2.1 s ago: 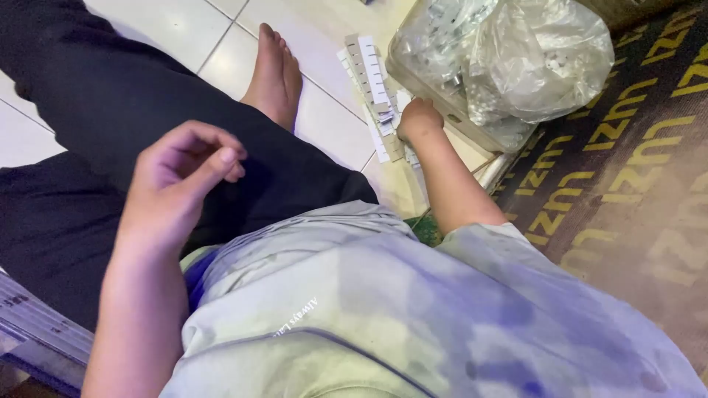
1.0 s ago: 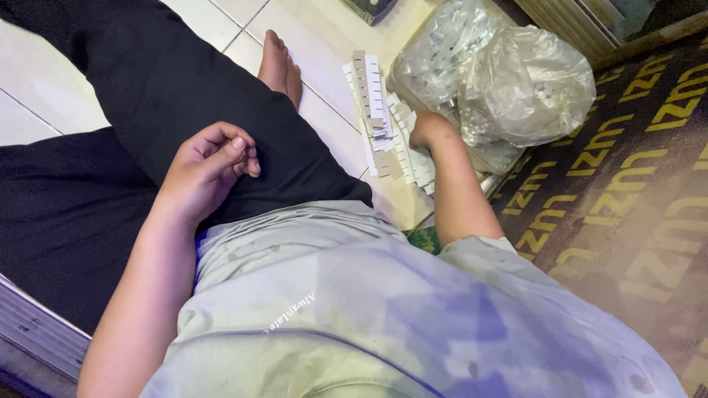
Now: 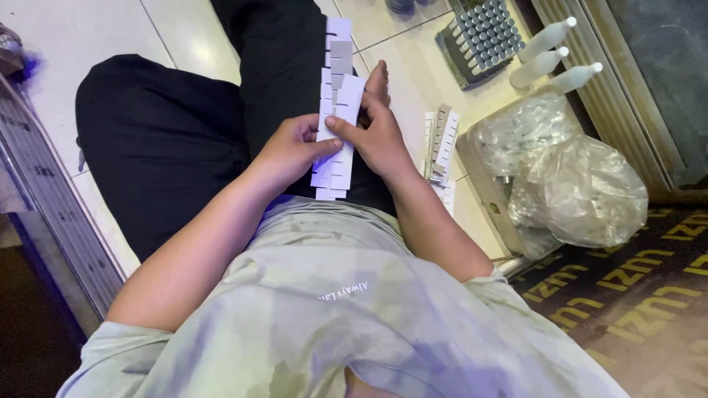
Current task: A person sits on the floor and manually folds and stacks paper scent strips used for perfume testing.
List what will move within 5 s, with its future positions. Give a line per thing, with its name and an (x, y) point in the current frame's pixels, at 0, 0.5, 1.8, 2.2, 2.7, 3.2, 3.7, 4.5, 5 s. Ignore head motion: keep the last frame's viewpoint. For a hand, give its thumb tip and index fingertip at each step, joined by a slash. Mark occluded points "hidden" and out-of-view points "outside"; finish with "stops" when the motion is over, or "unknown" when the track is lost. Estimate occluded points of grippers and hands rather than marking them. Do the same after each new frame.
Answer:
bunch of slotted paper strips: (336, 122) (350, 121) (325, 134) (299, 152) (297, 152) (304, 162) (304, 162) (302, 159) (300, 179)
left hand: (341, 143)/(348, 128) (339, 138)/(350, 121) (331, 124)/(325, 111) (329, 140)/(326, 123) (309, 119)/(321, 116) (322, 141)/(335, 135) (325, 134)/(338, 136) (299, 110)/(303, 102) (305, 119)/(295, 117)
right hand: (330, 121)/(338, 92) (339, 121)/(342, 110) (351, 110)/(355, 92) (353, 99)/(346, 89) (344, 113)/(339, 105) (353, 109)/(358, 105) (349, 106)/(354, 104) (338, 119)/(337, 117) (335, 130)/(350, 112)

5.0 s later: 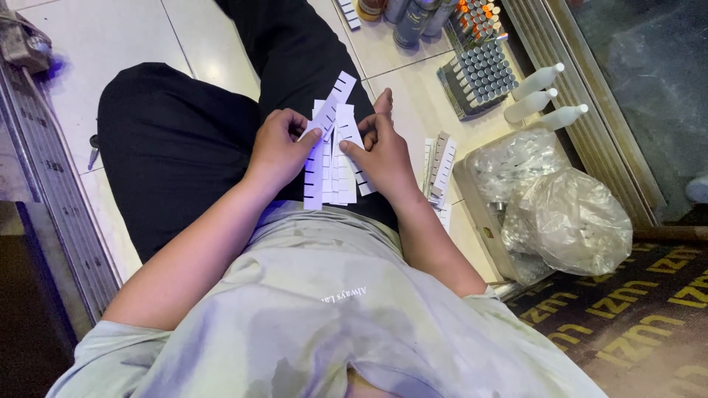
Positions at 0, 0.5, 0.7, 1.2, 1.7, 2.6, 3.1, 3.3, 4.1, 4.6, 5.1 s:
bunch of slotted paper strips: (335, 160) (328, 192) stops
white slotted paper strip: hidden (311, 115) (293, 106) (332, 114) (372, 127) (378, 139) (353, 124) (335, 112) (331, 117) (332, 112) (340, 113)
white slotted paper strip: (357, 160) (366, 145) (377, 138) (393, 106) (401, 95) (388, 84) (357, 60) (334, 48) (328, 54) (328, 50) (332, 50)
white slotted paper strip: (335, 99) (335, 99) (335, 99) (335, 99) (335, 99) (335, 99) (335, 99) (335, 99) (431, 67) (437, 96) hidden
white slotted paper strip: (314, 168) (293, 190) stops
left hand: (316, 131)/(307, 129) (300, 126)/(297, 125) (284, 115)/(283, 116) (332, 118)/(332, 104) (368, 142)/(371, 113) (374, 154)/(379, 124) (352, 145)/(351, 97) (336, 134)/(330, 81) (334, 146)/(328, 79) (335, 146)/(327, 72) (339, 147)/(331, 70)
right hand: (345, 142)/(359, 127) (364, 124)/(362, 134) (379, 116)/(369, 123) (389, 114)/(387, 101) (385, 107)/(390, 100) (372, 116)/(377, 107) (395, 100)/(392, 82) (380, 84)/(382, 86) (447, 60)/(437, 54) (435, 88)/(437, 77) (421, 84)/(427, 71)

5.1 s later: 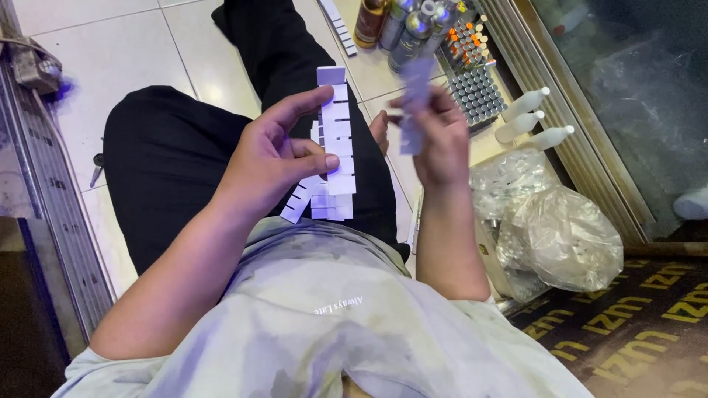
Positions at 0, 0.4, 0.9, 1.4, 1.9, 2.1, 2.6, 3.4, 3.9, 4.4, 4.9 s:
white slotted paper strip: (337, 133) (337, 137) (340, 140) (343, 147) (336, 146) (332, 141) (321, 131) (320, 132) (315, 127) (322, 131) (333, 141)
white slotted paper strip: (331, 76) (330, 80) (334, 84) (334, 90) (325, 87) (320, 80) (305, 70) (302, 72) (296, 67) (305, 69) (317, 81)
white slotted paper strip: (415, 105) (349, 128) (345, 118) (322, 115) (317, 112) (298, 114) (299, 102) (289, 103) (278, 99) (297, 104) (301, 120)
white slotted paper strip: (299, 201) (299, 201) (299, 201) (299, 201) (299, 201) (299, 201) (299, 201) (291, 200) (364, 144) (434, 135) (343, 147)
left hand: (337, 164)/(329, 94) (338, 169)/(329, 96) (341, 172)/(334, 98) (345, 175)/(339, 101) (342, 178)/(336, 100) (339, 173)/(331, 95) (328, 164)/(317, 86) (325, 163)/(314, 88) (324, 165)/(308, 79) (329, 166)/(317, 84) (340, 176)/(328, 94)
right hand: (413, 106)/(419, 95) (361, 130)/(363, 116) (347, 132)/(350, 123) (342, 136)/(341, 129) (338, 153)/(329, 144) (357, 154)/(359, 155) (349, 170)/(356, 172) (311, 157)/(322, 167) (380, 150)/(378, 129) (452, 137)/(458, 127) (359, 136)/(380, 116)

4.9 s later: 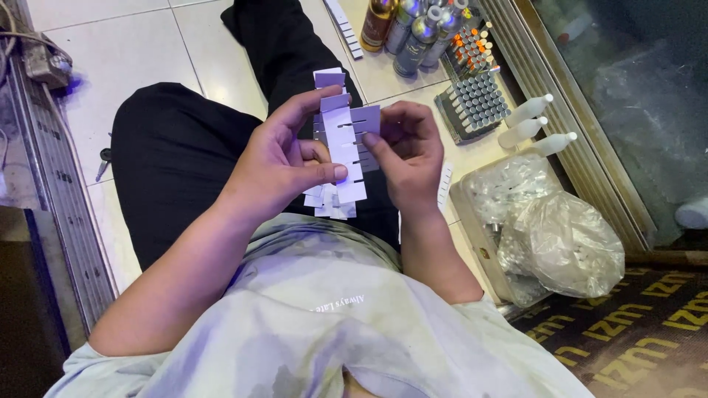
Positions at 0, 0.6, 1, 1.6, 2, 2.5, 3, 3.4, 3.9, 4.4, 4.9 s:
white slotted paper strip: (342, 139) (346, 146) (329, 135) (328, 131) (331, 134) (337, 135) (346, 145) (344, 148) (335, 141) stops
white slotted paper strip: (329, 80) (335, 88) (314, 72) (310, 68) (315, 72) (320, 74) (331, 80) (330, 82) (317, 70) stops
white slotted paper strip: (335, 103) (341, 110) (321, 96) (318, 92) (322, 96) (327, 96) (337, 103) (337, 105) (324, 94) stops
white slotted paper strip: (366, 135) (337, 127) (313, 116) (314, 112) (326, 114) (331, 116) (342, 124) (337, 127) (329, 114) (333, 118) (324, 120)
white slotted paper strip: hidden hidden hidden (357, 191) (389, 143) (364, 138) (345, 141) (343, 144) (333, 134) stops
white slotted paper strip: hidden hidden hidden hidden hidden hidden hidden hidden hidden (354, 200) (377, 155)
left hand: (348, 173)/(338, 92) (352, 179)/(346, 100) (337, 168)/(327, 87) (334, 164)/(322, 82) (336, 168)/(325, 85) (345, 174)/(331, 86) (350, 178)/(341, 92) (348, 179)/(339, 95) (340, 173)/(328, 83) (329, 159)/(327, 85) (328, 155)/(324, 87)
right hand: (366, 135)/(389, 116) (349, 146)/(375, 127) (372, 127)/(378, 131) (351, 170)/(366, 174) (388, 135)/(387, 136) (367, 144)/(365, 149) (356, 151)/(348, 153) (353, 156)/(347, 157) (359, 176)/(367, 184) (356, 180)/(367, 181) (380, 157)/(380, 153)

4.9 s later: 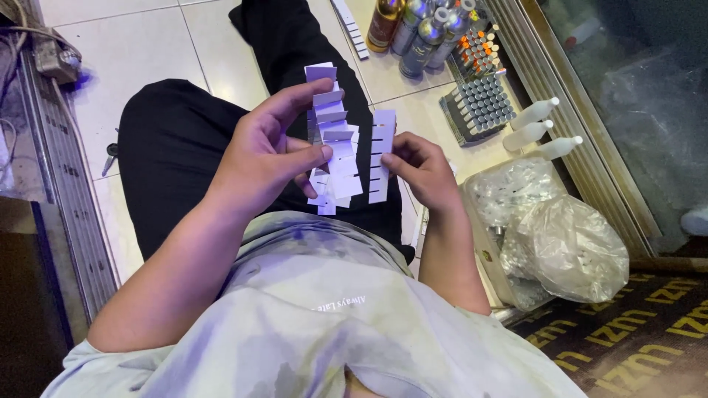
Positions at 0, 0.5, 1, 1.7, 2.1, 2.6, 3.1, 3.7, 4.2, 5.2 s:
white slotted paper strip: (321, 73) (323, 76) (323, 76) (322, 80) (312, 68) (312, 68) (312, 67) (311, 69) (310, 69) (306, 66)
white slotted paper strip: (327, 98) (330, 100) (331, 100) (330, 102) (320, 94) (321, 93) (321, 92) (320, 93) stops
white slotted paper strip: (381, 156) (368, 161) (357, 160) (342, 158) (334, 148) (334, 149) (335, 149) (335, 149) stops
white slotted paper strip: hidden hidden hidden hidden (351, 150) (365, 161) (382, 140) (395, 164) (357, 185) (362, 178)
left hand: (333, 153)/(330, 87) (333, 151)/(333, 88) (333, 151)/(332, 91) (333, 153)/(332, 91) (326, 143)/(322, 82) (325, 143)/(322, 81) (326, 145)/(323, 81) (325, 146)/(322, 80) (324, 143)/(320, 80) (321, 141)/(317, 78)
right hand: (384, 158)/(384, 154) (363, 172)/(365, 169) (362, 171)/(363, 169) (363, 176)/(360, 171) (352, 171)/(368, 180) (364, 161)/(372, 163) (397, 164)/(391, 141) (403, 153)/(400, 145) (352, 199)/(346, 174) (354, 189)/(345, 163)

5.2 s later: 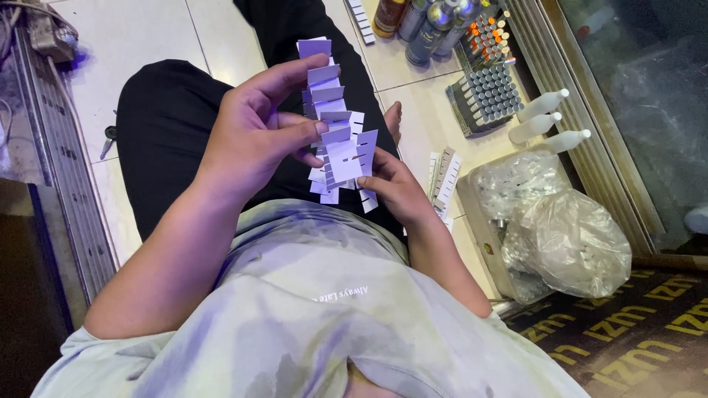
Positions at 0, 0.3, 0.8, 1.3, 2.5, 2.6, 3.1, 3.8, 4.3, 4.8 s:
white slotted paper strip: (366, 168) (371, 168) (363, 173) (362, 181) stops
right hand: (358, 179)/(349, 152) (364, 177)/(355, 156) (354, 183)/(349, 155) (353, 191)/(349, 165) (351, 199)/(345, 180) (350, 199)/(343, 179) (350, 199)/(343, 175) (351, 200)/(348, 185) (352, 199)/(357, 195) (351, 200)/(338, 172)

